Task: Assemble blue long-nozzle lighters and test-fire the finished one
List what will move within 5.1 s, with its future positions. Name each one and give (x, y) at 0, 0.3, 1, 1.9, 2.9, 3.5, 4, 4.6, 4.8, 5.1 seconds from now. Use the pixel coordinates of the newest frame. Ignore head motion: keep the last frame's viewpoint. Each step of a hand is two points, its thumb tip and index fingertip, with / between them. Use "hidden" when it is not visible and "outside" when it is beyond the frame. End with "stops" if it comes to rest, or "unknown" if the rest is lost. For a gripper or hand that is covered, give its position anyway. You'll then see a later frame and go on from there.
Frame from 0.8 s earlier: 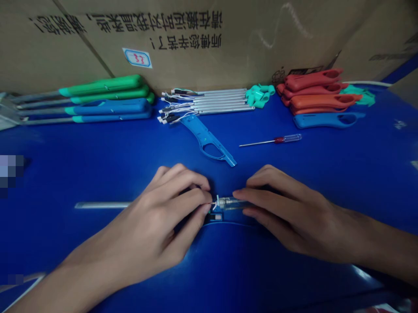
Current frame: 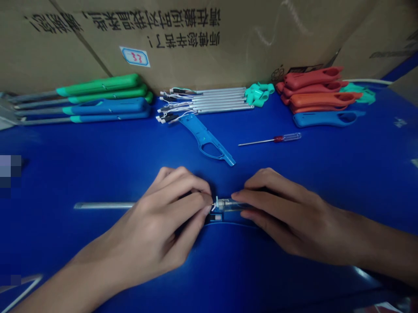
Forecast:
blue lighter body with long metal nozzle: (217, 212) (218, 213) (219, 215) (218, 217) (219, 215) (219, 212) (220, 205) stops
left hand: (206, 206)/(216, 213) (204, 210)/(215, 215) (206, 213)/(218, 218) (211, 225)/(213, 213) (208, 225)/(215, 217) (208, 222)/(216, 218) (210, 217)/(216, 214) (213, 215)/(216, 210) stops
right hand: (250, 213)/(235, 203) (246, 213)/(232, 203) (247, 216)/(236, 208) (244, 220)/(235, 211) (242, 223)/(236, 210) (245, 230)/(237, 212) (245, 218)/(237, 204) (252, 217)/(254, 210) (252, 217)/(251, 210) (250, 215)/(250, 210)

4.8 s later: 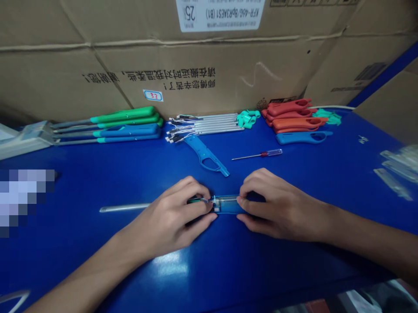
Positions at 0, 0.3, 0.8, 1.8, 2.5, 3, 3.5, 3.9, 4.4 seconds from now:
blue lighter body with long metal nozzle: (218, 205) (218, 206) (217, 205) (212, 204) (213, 204) (213, 202) (213, 202) (213, 202) (209, 202)
left hand: (212, 216)/(213, 214) (212, 214)/(213, 214) (212, 214)/(215, 209) (198, 219)/(197, 203) (198, 219)/(195, 204) (197, 218)/(193, 201) (196, 217)/(197, 201) (199, 218)/(200, 199) (186, 216)/(192, 191)
right hand: (242, 216)/(242, 212) (241, 214)/(242, 211) (240, 215)/(240, 209) (240, 216)/(233, 203) (240, 215)/(236, 206) (239, 213)/(235, 204) (240, 215)/(235, 206) (241, 213)/(236, 204) (241, 211)/(234, 202)

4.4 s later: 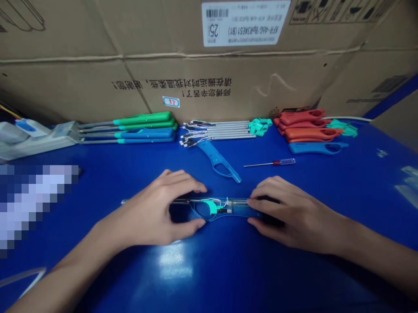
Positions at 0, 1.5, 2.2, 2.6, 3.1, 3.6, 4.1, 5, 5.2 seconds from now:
blue lighter cover shell: (215, 157) (216, 159) (231, 168) (234, 189) (241, 212) (239, 215) (236, 212) stops
left hand: (200, 219)/(206, 195) (183, 194)/(190, 184) (203, 197)/(204, 168) (226, 212)/(221, 201) (248, 235)/(248, 239) (254, 246)/(253, 247) (244, 235)/(246, 239) (239, 237)/(245, 242) (240, 238)/(243, 246)
right hand: (255, 219)/(247, 209) (233, 177)/(235, 177) (275, 153)/(271, 149) (273, 160)/(256, 150) (245, 216)/(244, 211) (243, 214)/(244, 211) (236, 217)/(240, 207) (235, 215)/(239, 210) (233, 213)/(237, 210)

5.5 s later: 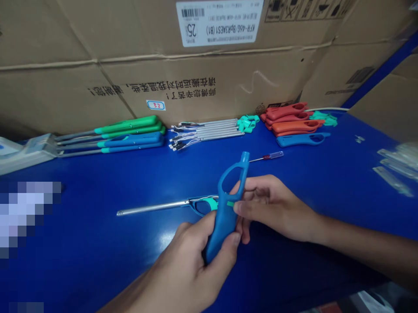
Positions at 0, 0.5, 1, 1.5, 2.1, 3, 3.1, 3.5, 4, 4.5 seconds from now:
blue lighter cover shell: (227, 210) (230, 199) (237, 198) (233, 210) (234, 227) (234, 224) (234, 223) (252, 187) (241, 166) (235, 182)
left hand: (237, 235)/(241, 241) (214, 224)/(214, 237) (190, 210)/(206, 184) (184, 208)/(207, 183) (195, 217)/(213, 198) (193, 217)/(209, 194) (193, 218)/(209, 188) (224, 229)/(225, 187) (214, 216)/(215, 187) (195, 195)/(192, 171)
right hand: (223, 221)/(230, 213) (222, 223)/(224, 202) (234, 225)/(230, 190) (242, 224)/(235, 199) (242, 239)/(240, 212) (240, 235)/(231, 212) (236, 242)/(227, 209) (240, 204)/(237, 166) (248, 166)/(227, 153) (240, 176)/(232, 194)

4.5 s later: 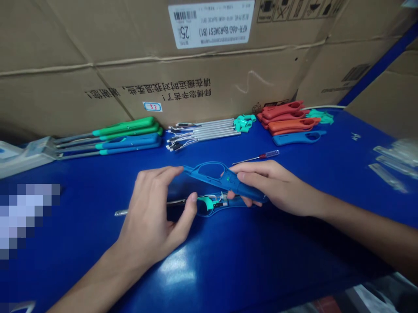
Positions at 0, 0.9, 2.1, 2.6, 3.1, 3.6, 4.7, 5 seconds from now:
blue lighter body with long metal nozzle: (219, 202) (219, 204) (214, 207) (215, 207) (215, 207) (213, 204) (213, 193) (208, 195)
blue lighter cover shell: (229, 181) (224, 198) (219, 202) (218, 203) (219, 204) (216, 204) (216, 190) (212, 193)
left hand: (190, 195)/(187, 170) (203, 212)/(202, 191) (200, 218)/(198, 198) (203, 212)/(197, 200) (199, 205)/(200, 203) (199, 205)/(200, 203) (196, 206)/(204, 190) (193, 202)/(197, 194)
right hand: (233, 175)/(226, 192) (237, 204)/(222, 196) (232, 210)/(220, 199) (228, 207)/(219, 194) (227, 210)/(223, 207) (229, 207)/(222, 206) (228, 173)/(249, 197) (226, 192)/(228, 189)

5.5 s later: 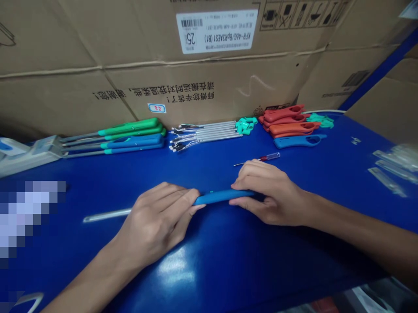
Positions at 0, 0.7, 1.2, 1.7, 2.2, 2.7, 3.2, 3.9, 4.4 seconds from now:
blue lighter body with long metal nozzle: (213, 197) (226, 205) (226, 187) (210, 202) (205, 192) (206, 193) (212, 197) (212, 195) (209, 197)
blue lighter cover shell: (216, 197) (229, 203) (229, 188) (214, 205) (209, 194) (209, 195) (216, 200) (216, 198) (213, 200)
left hand: (197, 205)/(202, 197) (203, 211)/(216, 204) (199, 196)/(195, 202) (203, 178)/(216, 185) (201, 180)/(205, 181) (201, 186)/(207, 176) (198, 180)/(210, 181) (203, 180)/(213, 178) (202, 179)/(209, 183)
right hand: (232, 201)/(234, 196) (230, 211)/(228, 200) (229, 198)/(232, 182) (217, 228)/(223, 198) (216, 220)/(217, 212) (218, 224)/(223, 211) (236, 212)/(203, 190) (213, 215)/(195, 183) (210, 219)/(193, 185)

